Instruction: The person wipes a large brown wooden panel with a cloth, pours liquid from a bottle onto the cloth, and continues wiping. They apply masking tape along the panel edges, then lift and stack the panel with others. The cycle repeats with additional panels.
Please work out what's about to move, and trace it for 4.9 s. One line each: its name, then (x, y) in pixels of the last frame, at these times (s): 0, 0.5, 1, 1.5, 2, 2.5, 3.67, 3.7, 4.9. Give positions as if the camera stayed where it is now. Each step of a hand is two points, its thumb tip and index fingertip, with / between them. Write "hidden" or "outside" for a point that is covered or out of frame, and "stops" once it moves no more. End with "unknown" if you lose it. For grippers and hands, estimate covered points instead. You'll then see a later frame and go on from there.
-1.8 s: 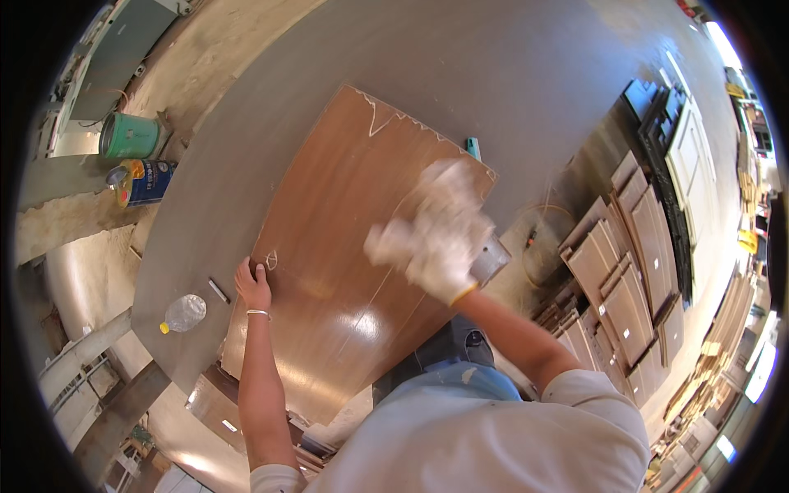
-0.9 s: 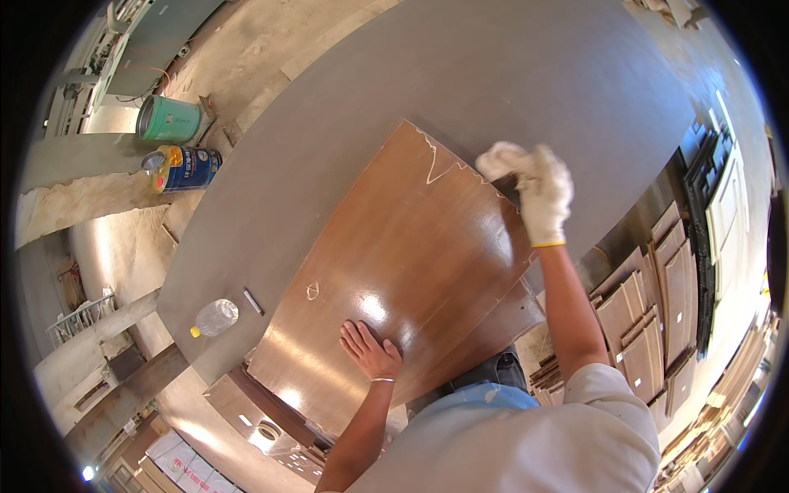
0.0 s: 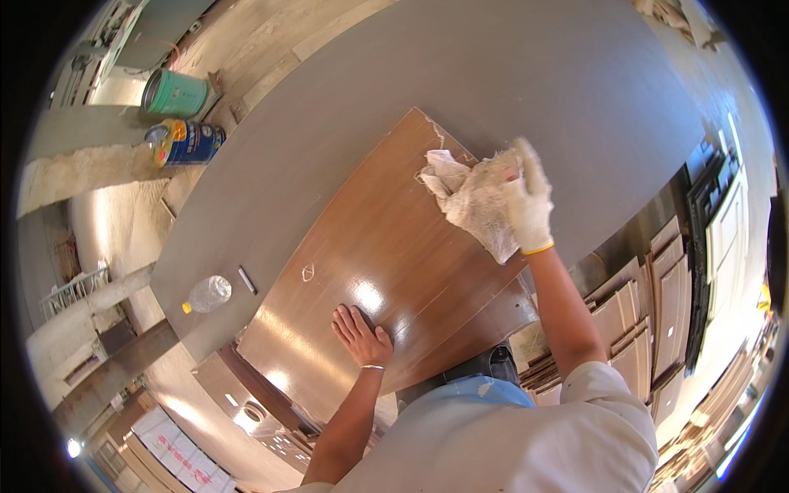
off-white wiping cloth: (478, 200) (465, 207) (381, 292) (322, 343) (349, 319) (342, 299) (357, 265) (373, 260) (416, 116)
clear plastic bottle with yellow cap: (208, 295) (208, 295) (208, 295) (208, 295) (208, 295) (204, 281) (250, 233) (252, 229) (245, 233)
left hand: (378, 324)/(350, 306) (380, 320)/(353, 301) (348, 365)/(320, 341) (348, 349)/(305, 329) (276, 326)/(272, 318) (224, 271)/(216, 276) (265, 232)/(247, 220) (265, 226)/(246, 216) (369, 349)/(346, 329)
right hand: (503, 180)/(511, 150) (490, 204)/(475, 190) (406, 287)/(386, 269) (333, 358)/(326, 332) (356, 314)/(349, 305) (352, 290)/(346, 283) (393, 247)/(373, 244) (410, 245)/(391, 239) (399, 129)/(402, 104)

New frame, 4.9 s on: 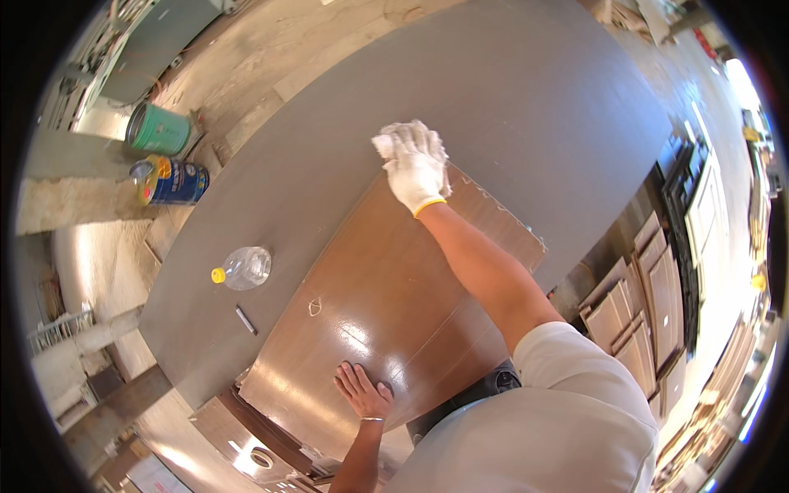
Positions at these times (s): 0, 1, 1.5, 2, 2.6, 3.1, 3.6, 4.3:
off-white wiping cloth: (411, 145) (447, 152) (281, 344) (267, 357) (247, 371) (324, 429) (347, 443) (403, 372)
left hand: (379, 381)/(355, 363) (396, 375)/(372, 356) (398, 371)/(379, 351) (421, 360)/(404, 337) (410, 343)/(396, 327) (405, 382)/(376, 373) (389, 382)/(365, 373) (372, 439)/(362, 436)
right hand: (394, 159)/(396, 134) (435, 183)/(440, 162) (306, 360)/(286, 348) (287, 368)/(258, 362) (286, 390)/(268, 385) (343, 429)/(331, 425) (368, 440)/(352, 445) (430, 385)/(409, 374)

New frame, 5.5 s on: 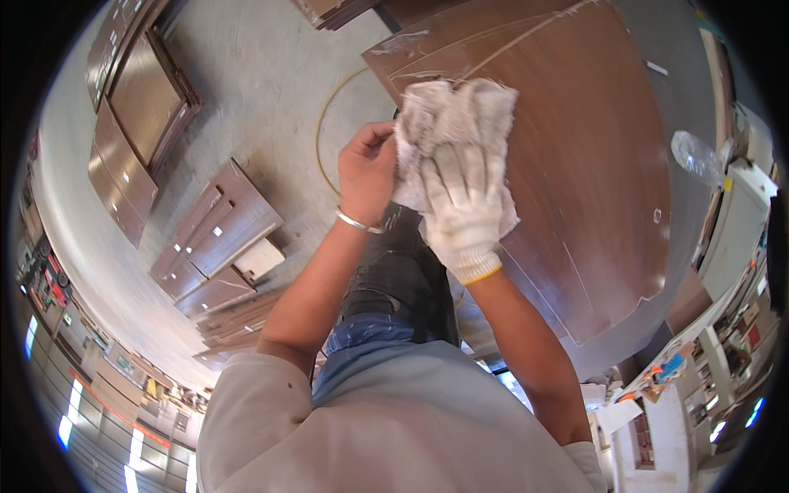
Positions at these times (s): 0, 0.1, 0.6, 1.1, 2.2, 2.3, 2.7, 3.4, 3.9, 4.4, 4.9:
off-white wiping cloth: (456, 138) (460, 148) (445, 138) (583, 323) (552, 237) (548, 196) (587, 96) (597, 113) (592, 110) stops
left hand: (399, 134)/(401, 125) (396, 130)/(399, 123) (348, 99)/(350, 94) (343, 76)/(338, 71) (354, 85)/(350, 82) (368, 97)/(363, 91) (422, 162)/(388, 128) (416, 189)/(405, 157) (402, 159)/(400, 151) (399, 152)/(397, 147) (397, 157)/(393, 147)
right hand: (441, 208)/(438, 178) (456, 220)/(451, 191) (424, 194)/(435, 157) (556, 311)/(573, 314) (509, 262)/(544, 246) (502, 229)/(537, 204) (545, 145)/(576, 105) (571, 157)/(601, 120) (565, 154)/(595, 115) stops

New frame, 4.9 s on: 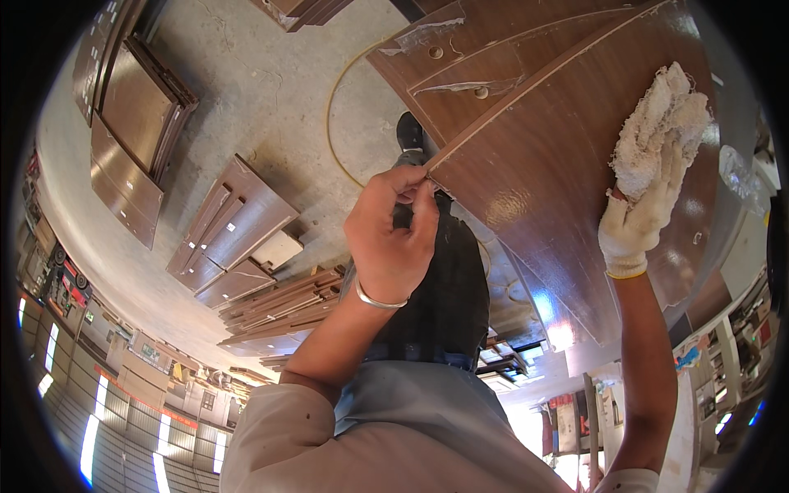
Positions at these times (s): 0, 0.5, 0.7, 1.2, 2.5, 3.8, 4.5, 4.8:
left hand: (426, 185)/(420, 174) (429, 196)/(432, 186) (432, 199)/(429, 186) (431, 192)/(434, 180) (443, 202)/(442, 192) (419, 178)/(419, 170) (412, 167)/(413, 182) (422, 197)/(429, 202)
right hand: (625, 181)/(663, 138) (624, 181)/(660, 139) (624, 182)/(660, 139) (623, 184)/(662, 138) (623, 181)/(662, 140) (626, 182)/(658, 138) (628, 157)/(662, 128) (618, 165)/(648, 131)

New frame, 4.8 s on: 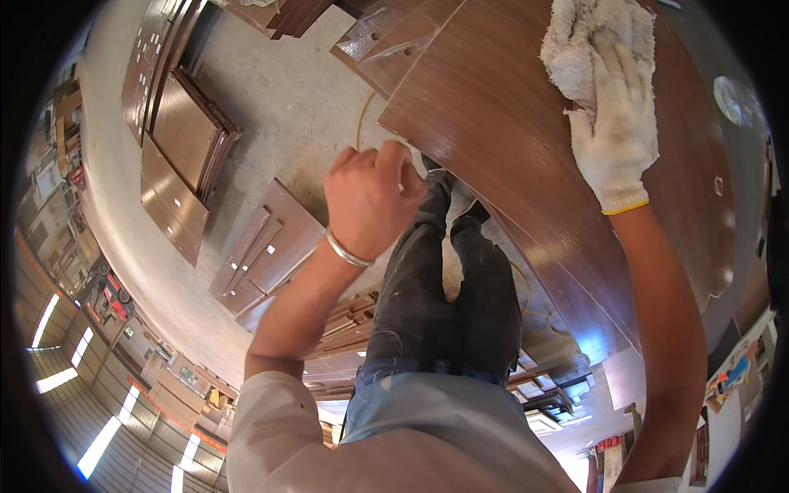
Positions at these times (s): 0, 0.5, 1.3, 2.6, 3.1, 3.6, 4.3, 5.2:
off-white wiping cloth: (597, 47) (595, 40) (593, 35) (596, 40) (604, 48) (659, 213) (654, 247) (654, 247)
roll of masking tape: hidden hidden hidden hidden outside outside outside (498, 339)
left hand: (397, 161)/(398, 159) (378, 133)/(379, 128) (390, 154)/(389, 155) (405, 131)/(414, 132) (436, 112)/(435, 127) (423, 99)/(420, 110) (361, 199)/(365, 183) (446, 400)/outside
right hand: (588, 104)/(591, 50) (585, 107)/(592, 48) (587, 106)/(593, 49) (596, 111)/(606, 50) (574, 106)/(591, 51) (602, 230)/(639, 189) outside (471, 407)/(460, 371)

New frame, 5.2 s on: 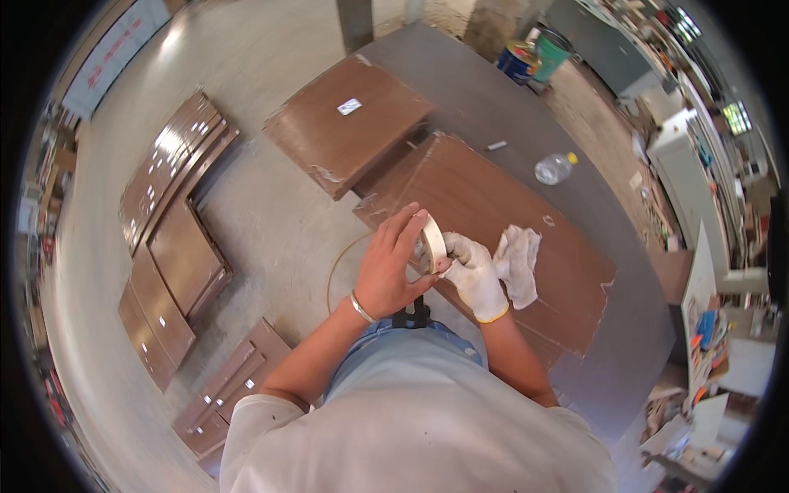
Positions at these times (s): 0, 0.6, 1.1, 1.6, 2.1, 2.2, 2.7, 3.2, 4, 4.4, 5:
roll of masking tape: (430, 243) (476, 295) (468, 292) (463, 290) (465, 290) (466, 290) (466, 291) (463, 288) (455, 289) (452, 293) (438, 313)
left hand: (426, 269)/(417, 208) (470, 332)/(483, 325) (448, 321)/(456, 323) (445, 320)/(454, 321) (448, 326)/(459, 328) (448, 325)/(459, 327) (444, 323)/(455, 328) (445, 318)/(451, 319) (440, 301)/(437, 300) (439, 309)/(442, 299) (426, 324)/(429, 322)
right hand: (432, 258)/(426, 253) (470, 336)/(482, 324) (456, 330)/(466, 320) (453, 328)/(462, 315) (456, 331)/(466, 318) (457, 331)/(465, 318) (456, 330)/(464, 318) (455, 325)/(462, 312) (460, 313)/(458, 299) (456, 312)/(452, 300) (438, 323)/(435, 317)

